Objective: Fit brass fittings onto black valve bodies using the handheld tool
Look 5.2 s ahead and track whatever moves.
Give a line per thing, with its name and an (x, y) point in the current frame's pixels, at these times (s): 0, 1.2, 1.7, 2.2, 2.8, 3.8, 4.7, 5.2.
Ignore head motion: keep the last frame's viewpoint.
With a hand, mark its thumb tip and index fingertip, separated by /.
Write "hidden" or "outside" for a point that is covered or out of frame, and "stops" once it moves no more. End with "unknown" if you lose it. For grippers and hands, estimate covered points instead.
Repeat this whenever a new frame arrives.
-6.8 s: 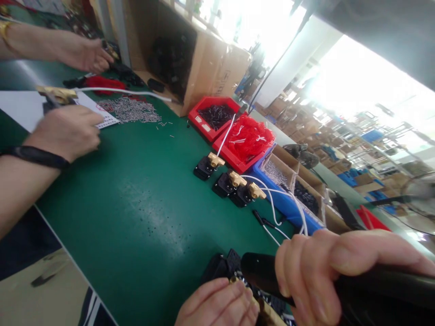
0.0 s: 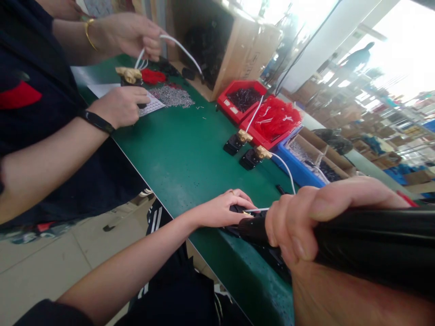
black electric screwdriver with yellow-wrapped cord: hidden hidden hidden outside outside hidden (429, 191) hidden
black valve body with brass fitting: (241, 217) (244, 220) (239, 224) (239, 227) (238, 224) (238, 228) stops
left hand: (255, 222)/(259, 216) (257, 227)/(260, 216) (245, 250)/(249, 234) (226, 239)/(244, 236) (225, 233)/(243, 233) (225, 232)/(243, 230) (228, 233)/(247, 231) (230, 236)/(244, 231)

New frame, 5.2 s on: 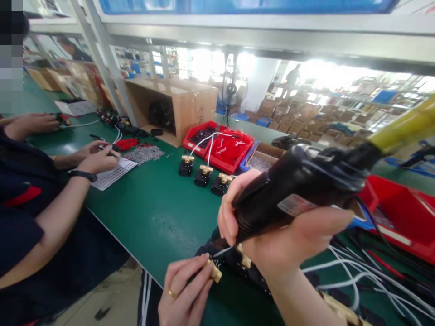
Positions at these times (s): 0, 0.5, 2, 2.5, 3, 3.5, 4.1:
black electric screwdriver with yellow-wrapped cord: (285, 195) (221, 198) hidden (308, 200) (229, 224) (206, 219) (203, 218)
black valve body with brass fitting: (211, 265) (210, 269) (219, 242) (216, 257) stops
black valve body with brass fitting: (222, 184) (222, 184) (222, 184) (221, 181) (194, 242) (187, 240) (189, 239)
left hand: (204, 279)/(213, 269) (208, 280)/(214, 267) (221, 242)/(227, 233) (227, 184)/(231, 187) (203, 243)/(208, 234) (201, 242)/(203, 233) (198, 230)/(204, 227)

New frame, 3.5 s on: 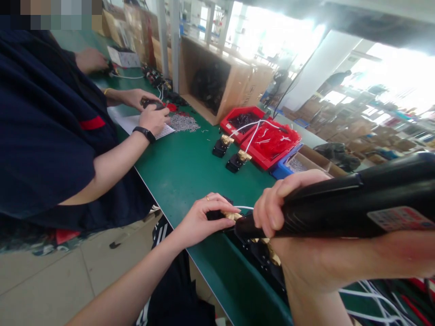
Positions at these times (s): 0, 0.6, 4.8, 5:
black electric screwdriver with yellow-wrapped cord: (336, 206) (329, 204) hidden (383, 192)
black valve body with brass fitting: (226, 216) (226, 216) (220, 220) (217, 211)
left hand: (237, 223)/(240, 215) (234, 211)/(239, 210) (223, 223)/(234, 223) (222, 215)/(226, 211)

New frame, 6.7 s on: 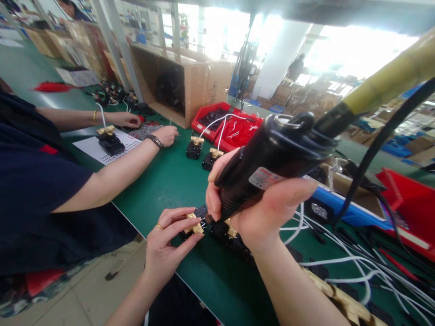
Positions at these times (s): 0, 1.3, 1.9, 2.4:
black electric screwdriver with yellow-wrapped cord: (262, 168) (332, 135) (232, 159) (183, 170)
black valve body with brass fitting: (195, 223) (196, 229) (202, 240) (204, 240)
left hand: (198, 231)/(198, 222) (200, 236)/(202, 226) (205, 250)/(206, 237) (206, 254)/(207, 240)

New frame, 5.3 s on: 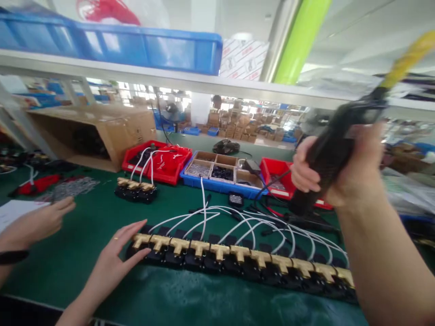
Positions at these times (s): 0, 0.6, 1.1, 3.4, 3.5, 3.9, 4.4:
black valve body with brass fitting: (178, 250) (178, 250) (178, 250) hidden hidden (212, 241) (208, 217)
black valve body with brass fitting: (158, 248) (158, 248) (158, 248) (190, 260) (189, 258) (190, 237) (191, 219)
black valve body with brass fitting: (139, 245) (155, 243) hidden (170, 253) (171, 247) (174, 229) (174, 216)
left hand: (147, 246)/(146, 223) (159, 248)/(164, 229) unknown
right hand: (352, 123)/(299, 166) (244, 203)/(246, 199) (295, 243)/(288, 231) unknown

